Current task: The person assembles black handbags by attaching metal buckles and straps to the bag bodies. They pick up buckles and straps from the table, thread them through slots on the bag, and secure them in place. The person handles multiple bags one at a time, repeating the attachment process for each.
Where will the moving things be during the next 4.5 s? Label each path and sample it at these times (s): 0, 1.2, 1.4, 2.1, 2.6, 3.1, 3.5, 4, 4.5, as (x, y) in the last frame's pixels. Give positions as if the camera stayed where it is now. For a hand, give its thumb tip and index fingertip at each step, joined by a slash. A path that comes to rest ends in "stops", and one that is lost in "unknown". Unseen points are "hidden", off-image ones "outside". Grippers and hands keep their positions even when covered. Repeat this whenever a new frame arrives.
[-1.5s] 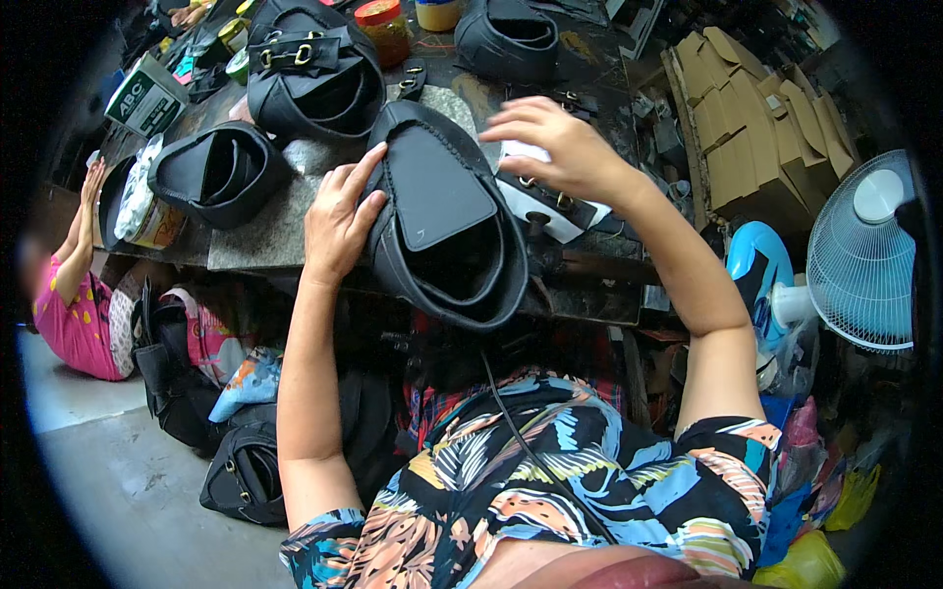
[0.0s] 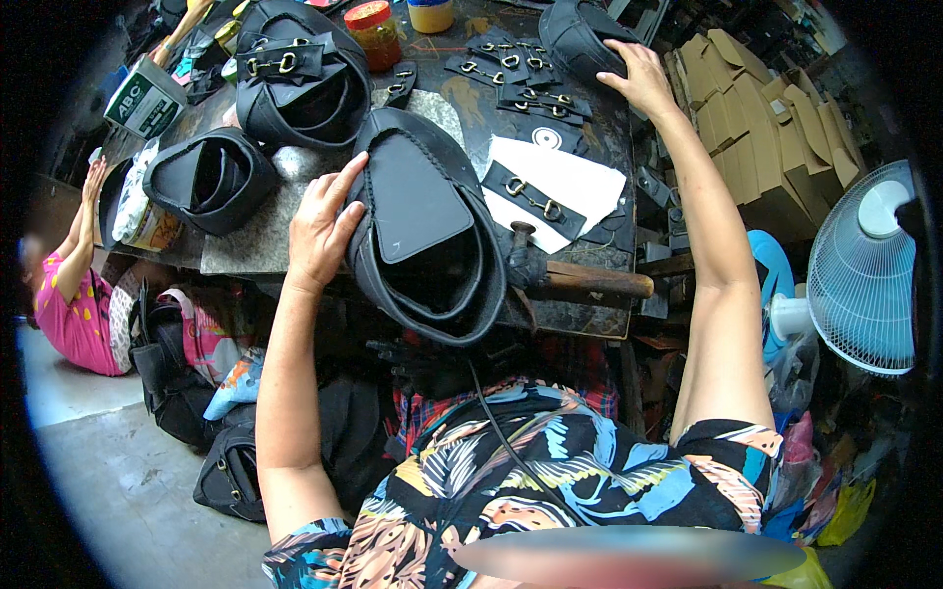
white paper sheet: (554, 191) (554, 191) (554, 191) (548, 194) (547, 194) (547, 194) (547, 194) (534, 196) (552, 187)
black strap with gold buckle: (533, 200) (533, 200) (533, 200) (533, 200) (516, 131) (415, 81) (402, 82) stops
left hand: (362, 206)/(361, 155) (341, 187)/(347, 159) (347, 185)/(349, 156) (357, 193)/(352, 159) (378, 197)/(365, 163) (379, 195)/(369, 161) (368, 193)/(365, 159) (359, 195)/(358, 159) (361, 200)/(357, 163)
right hand: (601, 72)/(606, 41) (482, 355)/(467, 283) (528, 321)/(522, 253) (607, 176)/(601, 160) (538, 152)/(543, 138) (412, 78)/(415, 70) (576, 150)/(574, 135) (591, 220)/(593, 198) (603, 167)/(602, 150)

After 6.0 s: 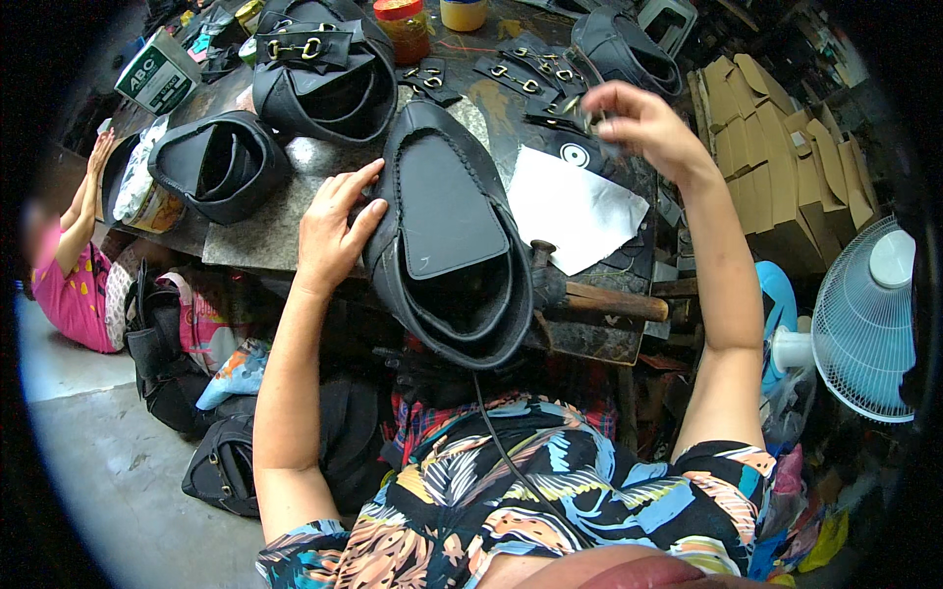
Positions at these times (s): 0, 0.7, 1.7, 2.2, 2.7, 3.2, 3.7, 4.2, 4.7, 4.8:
black strap with gold buckle: (586, 121) (573, 200) stops
black strap with gold buckle: (513, 78) (507, 72) (594, 78) (576, 156) (573, 154) (601, 149) (607, 182) (598, 183) (559, 72) (558, 69)
right hand: (601, 135)/(588, 111) (517, 86)/(524, 68) (611, 85)/(610, 71) (632, 194)/(606, 170) (589, 144)/(586, 127) (609, 163)/(614, 141) (621, 182)/(610, 171) (610, 187)/(598, 170) (568, 72)/(571, 59) (556, 59)/(566, 44)

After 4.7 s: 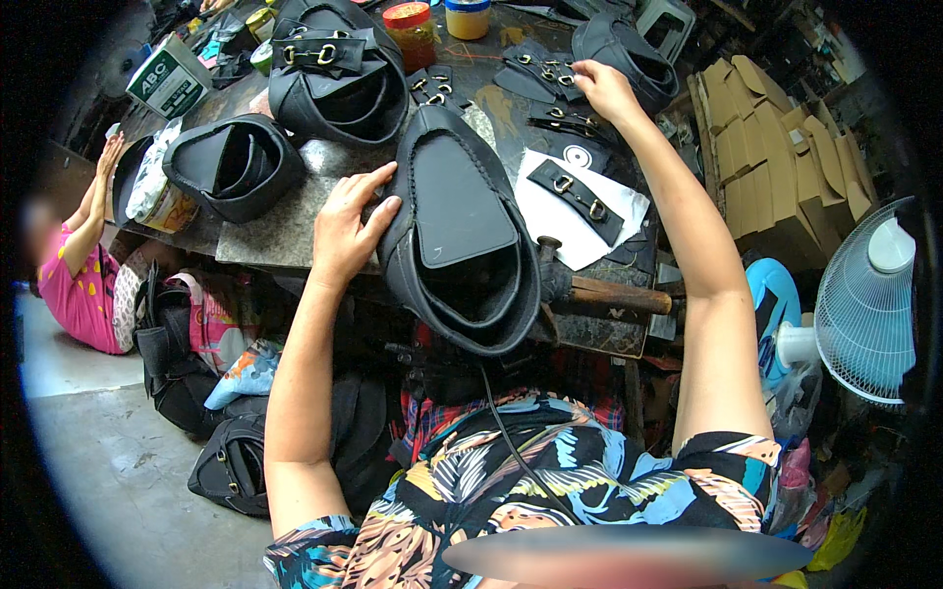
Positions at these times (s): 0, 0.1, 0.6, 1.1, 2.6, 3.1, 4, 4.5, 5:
black strap with gold buckle: hidden hidden hidden hidden (540, 49) (576, 82) (579, 133) (576, 154) (576, 154)
right hand: (570, 78)/(573, 65) (559, 66)/(568, 51) (579, 87)/(572, 60) (598, 207)/(584, 176) (562, 50)/(555, 52) (585, 90)/(587, 79) (587, 141)/(593, 128) (627, 95)/(621, 87) (602, 95)/(596, 93)

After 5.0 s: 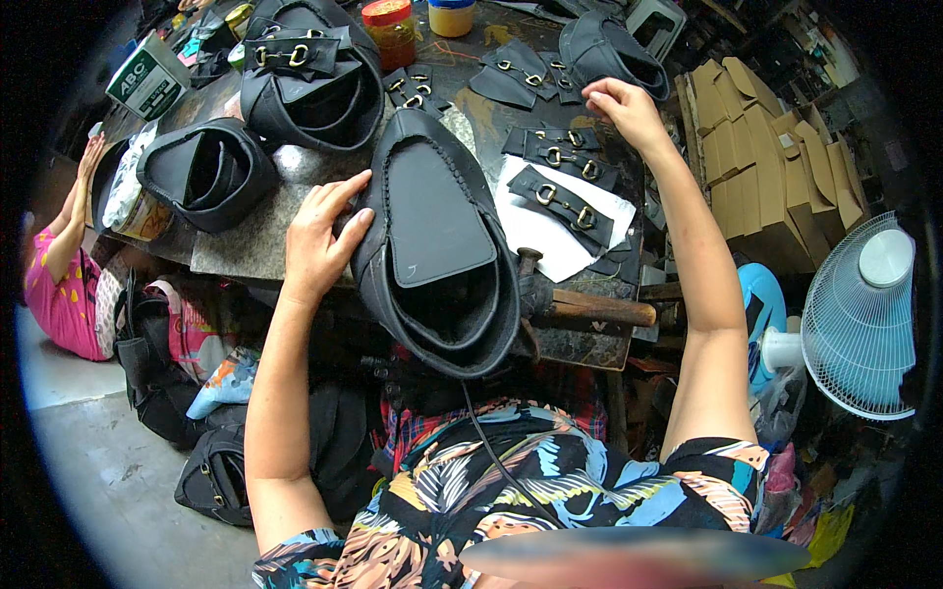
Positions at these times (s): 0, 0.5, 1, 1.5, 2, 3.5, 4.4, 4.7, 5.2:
black strap with gold buckle: (519, 71) (518, 69) (557, 96) (559, 75) (474, 28) hidden hidden hidden (387, 87)
left hand: (370, 214)/(367, 173) (373, 213)/(368, 173) (375, 212)/(371, 173) (375, 210)/(370, 173) (381, 211)/(374, 174) (359, 175)/(355, 150) (353, 166)/(345, 144) (324, 159)/(317, 131) (314, 108)/(341, 82)
right hand: (586, 97)/(580, 95) (535, 82)/(538, 67) (562, 100)/(550, 81) (558, 95)/(564, 81) (494, 49)/(487, 36) (544, 217)/(548, 208) (538, 204)/(539, 191) (524, 229)/(524, 215) (514, 249)/(517, 238)

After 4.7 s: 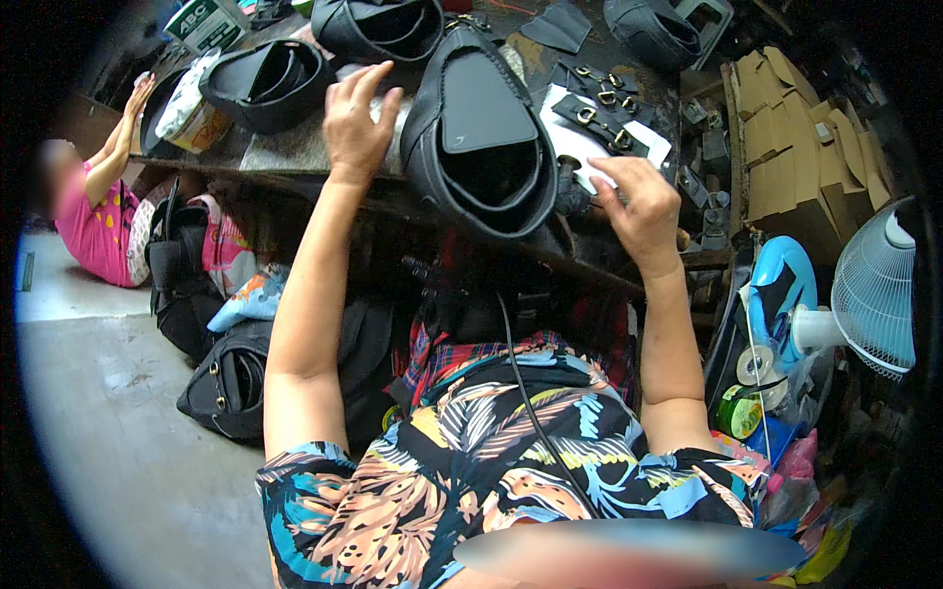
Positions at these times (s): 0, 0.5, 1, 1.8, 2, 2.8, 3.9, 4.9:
black leather shoe upper marked 7: (479, 130) (479, 130) (479, 130) (479, 130) (479, 130) (498, 139) (615, 25) (616, 116)
wooden-handled hammer: (582, 196) (582, 196) (599, 211) (665, 97) (645, 75) (651, 85) stops
left hand: (399, 87)/(395, 59) (391, 43)/(421, 21) (372, 49)/(407, 26) (403, 123)/(415, 94) (409, 123)/(418, 91) (407, 108)/(416, 81) (470, 226)/(460, 194) (461, 238)/(465, 194)
right hand: (595, 177)/(596, 164) (583, 196)/(587, 186) (603, 232)/(609, 205) (664, 110)/(671, 95) (643, 81)/(650, 66) (541, 198)/(549, 176) (668, 29)/(671, 24) (642, 246)/(649, 227)

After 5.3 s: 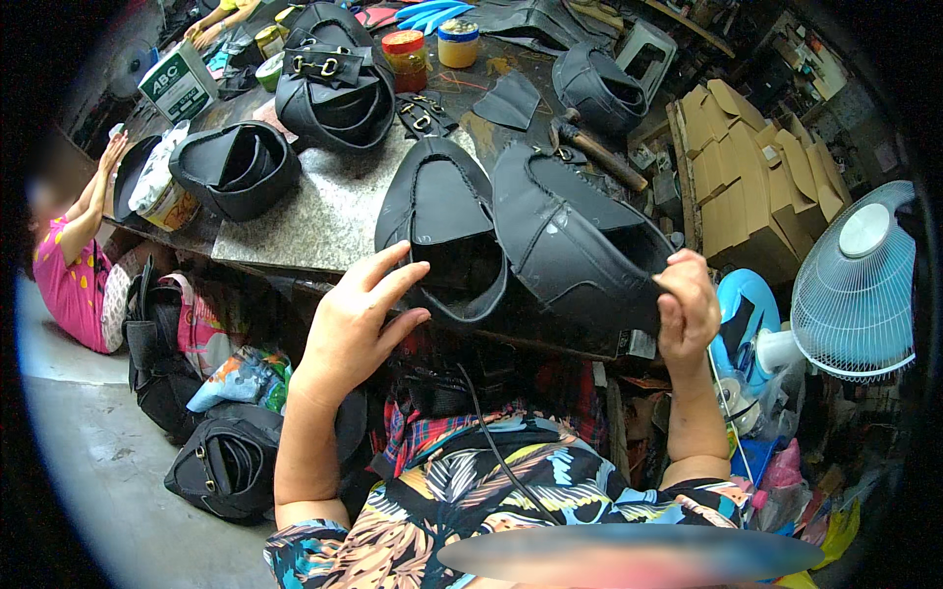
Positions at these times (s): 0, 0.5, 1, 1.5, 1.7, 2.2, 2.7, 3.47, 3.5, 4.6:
black leather shoe upper marked 7: (579, 239) (522, 116) (524, 114) (516, 113) (514, 110) (517, 106) (503, 98) stops
black leather shoe upper marked 5: (441, 228) (441, 228) (441, 228) (441, 228) (441, 228) (441, 228) (441, 228) (441, 228) (441, 228) (419, 186)
stack of black shoe uppers: (598, 88) (598, 88) (596, 88) (597, 94) (597, 94) (597, 94) (577, 95) (626, 90) stops
left hand: (424, 314)/(423, 264) (372, 215)/(375, 204) (379, 217)/(377, 207) (380, 219)/(377, 208) (380, 220)/(378, 209) (384, 221)/(381, 210) (383, 221)/(379, 209) (379, 222)/(376, 205) (381, 221)/(376, 201) (375, 174)/(387, 177)
right hand: (654, 291)/(656, 277) (549, 125)/(548, 108) (619, 103)/(629, 87) (536, 109)/(535, 85) (518, 118)/(514, 97) (524, 135)/(518, 110) (562, 70)/(561, 49) (636, 63)/(638, 64) (635, 62)/(637, 63) (634, 46)/(642, 46)

